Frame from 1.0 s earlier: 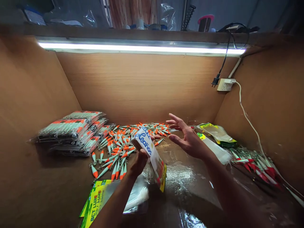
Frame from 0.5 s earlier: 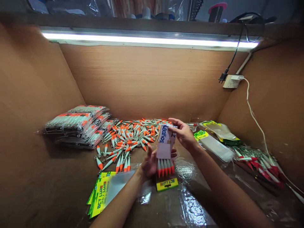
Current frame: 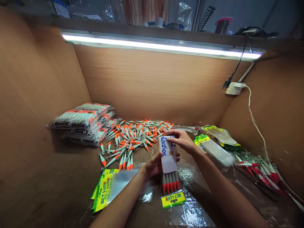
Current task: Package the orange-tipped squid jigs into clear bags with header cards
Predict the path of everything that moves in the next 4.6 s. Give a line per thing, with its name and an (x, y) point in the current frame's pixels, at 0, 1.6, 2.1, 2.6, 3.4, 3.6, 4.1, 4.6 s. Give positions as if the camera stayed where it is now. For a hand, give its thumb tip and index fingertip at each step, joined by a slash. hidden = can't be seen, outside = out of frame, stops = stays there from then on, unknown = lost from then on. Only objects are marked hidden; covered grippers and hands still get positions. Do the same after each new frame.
filled jig bag with yellow header: (171, 184) (180, 184) (181, 181) (183, 183) (175, 185) (177, 186) (177, 190) (176, 193)
folded white card with blue lettering: (168, 154) (190, 138) stops
left hand: (161, 152)/(175, 151) (174, 157)/(174, 163) (176, 156)/(181, 155) (178, 155)/(181, 154) (173, 163)/(173, 166) (174, 168)/(174, 164) (177, 183)/(179, 168) (172, 177)/(175, 165)
right hand: (169, 139)/(165, 133) (172, 156)/(168, 154) (210, 145)/(205, 146) (255, 175)/(246, 163) (182, 166)/(179, 166) (182, 166)/(179, 167) (182, 169)/(178, 171) (196, 184)/(187, 183)

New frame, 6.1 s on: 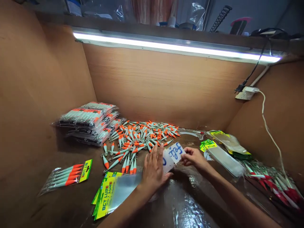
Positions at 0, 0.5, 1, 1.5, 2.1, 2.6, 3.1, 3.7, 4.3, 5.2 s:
folded white card with blue lettering: (171, 156) (154, 146) (157, 149) (157, 155) (163, 157) (164, 157) (162, 156) (163, 158) (163, 158) (160, 156)
orange-tipped squid jig: hidden hidden (170, 144) (167, 152) (162, 163) (164, 165) (162, 162) (163, 164) (163, 164) (162, 162)
orange-tipped squid jig: hidden hidden hidden hidden hidden (166, 127) (174, 149) (163, 161) (162, 161) (161, 159)
orange-tipped squid jig: hidden hidden hidden hidden hidden hidden hidden hidden (162, 130) (161, 155)
left hand: (171, 172)/(163, 147) (148, 157)/(146, 140) (151, 161)/(151, 142) (151, 165)/(157, 146) (152, 168)/(158, 147) (154, 170)/(159, 149) (153, 168)/(155, 147) (153, 169)/(158, 148) (154, 169)/(157, 148) (152, 167)/(155, 147)
right hand: (182, 153)/(182, 155) (168, 144)/(164, 143) (175, 143)/(173, 140) (164, 154)/(161, 154) (158, 134)/(160, 134) (166, 127)/(169, 131) (177, 149)/(178, 150) (165, 141)/(165, 144) (163, 130)/(162, 136) (163, 144)/(161, 144)

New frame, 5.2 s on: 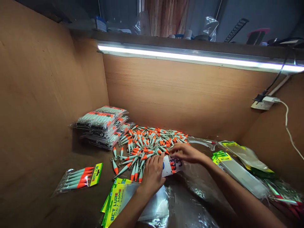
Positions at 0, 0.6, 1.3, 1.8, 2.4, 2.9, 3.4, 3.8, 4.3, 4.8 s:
folded white card with blue lettering: (171, 165) (173, 166) (174, 167) (174, 166) (175, 167) (174, 170) (174, 173) (174, 173) (175, 171) (182, 160)
orange-tipped squid jig: (172, 172) (173, 173) (174, 174) (174, 174) (174, 175) (174, 177) (176, 175) (176, 175) (178, 175) (184, 168)
orange-tipped squid jig: (172, 168) (173, 169) (173, 170) (174, 170) (174, 171) (174, 174) (175, 171) (175, 171) (176, 171) (183, 164)
orange-tipped squid jig: (171, 164) (172, 165) (173, 166) (173, 166) (173, 167) (173, 169) (174, 167) (174, 167) (175, 166) (182, 160)
orange-tipped squid jig: hidden (172, 136) (169, 130) (174, 139) (173, 127) (175, 128) (175, 153) (173, 162) (188, 150) (191, 150)
left hand: (162, 176)/(166, 154) (162, 179)/(166, 154) (163, 179)/(167, 155) (164, 179)/(168, 155) (164, 180)/(168, 156) (169, 185)/(168, 157) (170, 162)/(172, 158) (163, 157)/(163, 151) (168, 185)/(170, 158) (168, 169)/(167, 147)
right hand: (173, 152)/(172, 151) (173, 135)/(172, 133) (171, 133)/(171, 133) (176, 137)/(175, 137) (174, 124)/(173, 124) (178, 128)/(177, 128) (181, 155)/(179, 154) (180, 161)/(177, 162) (193, 150)/(192, 150) (197, 149)/(196, 149)

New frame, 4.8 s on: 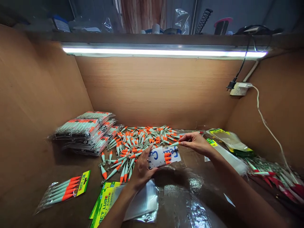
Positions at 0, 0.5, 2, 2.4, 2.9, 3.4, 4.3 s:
folded white card with blue lettering: (163, 156) (160, 159) (173, 172) (173, 176) (173, 185) (186, 180) (201, 181)
clear bag with yellow header: (127, 203) (127, 203) (127, 203) (127, 203) (127, 203) (128, 202) (168, 184)
orange-tipped squid jig: (167, 163) (170, 164) (179, 180) (183, 184) hidden hidden hidden
orange-tipped squid jig: (167, 159) (169, 160) (178, 175) (182, 179) hidden hidden hidden
orange-tipped squid jig: (167, 155) (169, 157) (177, 171) (180, 175) hidden hidden hidden
orange-tipped squid jig: (174, 144) (168, 152) (177, 167) (179, 171) hidden hidden hidden
orange-tipped squid jig: hidden hidden (187, 162) (179, 166) hidden hidden hidden
left hand: (155, 167)/(152, 145) (160, 169)/(153, 146) (170, 187)/(168, 158) (172, 191)/(171, 162) (173, 200)/(173, 173) (142, 181)/(142, 183) (172, 164)/(170, 167)
right hand: (180, 143)/(180, 143) (170, 151)/(164, 144) (193, 164)/(190, 162) (179, 166)/(175, 161) (177, 183)/(170, 165) (196, 187)/(188, 186) (190, 186)/(194, 160)

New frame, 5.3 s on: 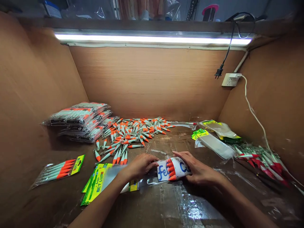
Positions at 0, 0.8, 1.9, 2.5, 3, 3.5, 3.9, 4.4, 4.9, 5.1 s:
folded white card with blue lettering: (173, 168) (169, 173) (174, 171) (174, 170) (169, 168) (173, 168) (171, 168) (169, 169) stops
clear bag with yellow header: (145, 180) (142, 180) (146, 168) (145, 166) (142, 166) (139, 167) (139, 168) (138, 171) (136, 180) (136, 181)
left hand: (158, 164)/(161, 163) (164, 157)/(159, 164) (159, 173)/(161, 180) (166, 175)/(166, 149) (166, 184)/(166, 158) (163, 174)/(163, 171) (166, 177)/(163, 165) (163, 161)/(163, 153) (154, 162)/(155, 161) (156, 162)/(156, 161)
right hand: (191, 177)/(173, 153) (184, 184)/(171, 156) (185, 183)/(172, 157) (182, 182)/(171, 156) (180, 181)/(170, 158) stops

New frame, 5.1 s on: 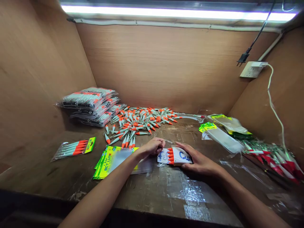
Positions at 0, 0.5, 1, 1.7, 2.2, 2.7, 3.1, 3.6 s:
folded white card with blue lettering: (174, 156) (176, 157) (178, 157) (174, 159) (177, 157) (176, 157) (181, 154) (158, 122)
clear bag with yellow header: (145, 163) (148, 161) (147, 155) (150, 162) (152, 156) (150, 153) (148, 157) (169, 149)
left hand: (163, 148)/(163, 148) (171, 148)/(172, 142) (171, 157)/(175, 145) (171, 155)/(169, 145) (174, 169)/(176, 146) (173, 173)/(175, 146) (185, 169)/(180, 146) (172, 131)/(165, 121)
right hand: (185, 167)/(178, 144) (185, 168)/(176, 144) (185, 167)/(177, 144) (183, 168)/(172, 151) (183, 170)/(177, 159) (180, 170)/(178, 160) (184, 166)/(188, 137) (193, 146)/(199, 128)

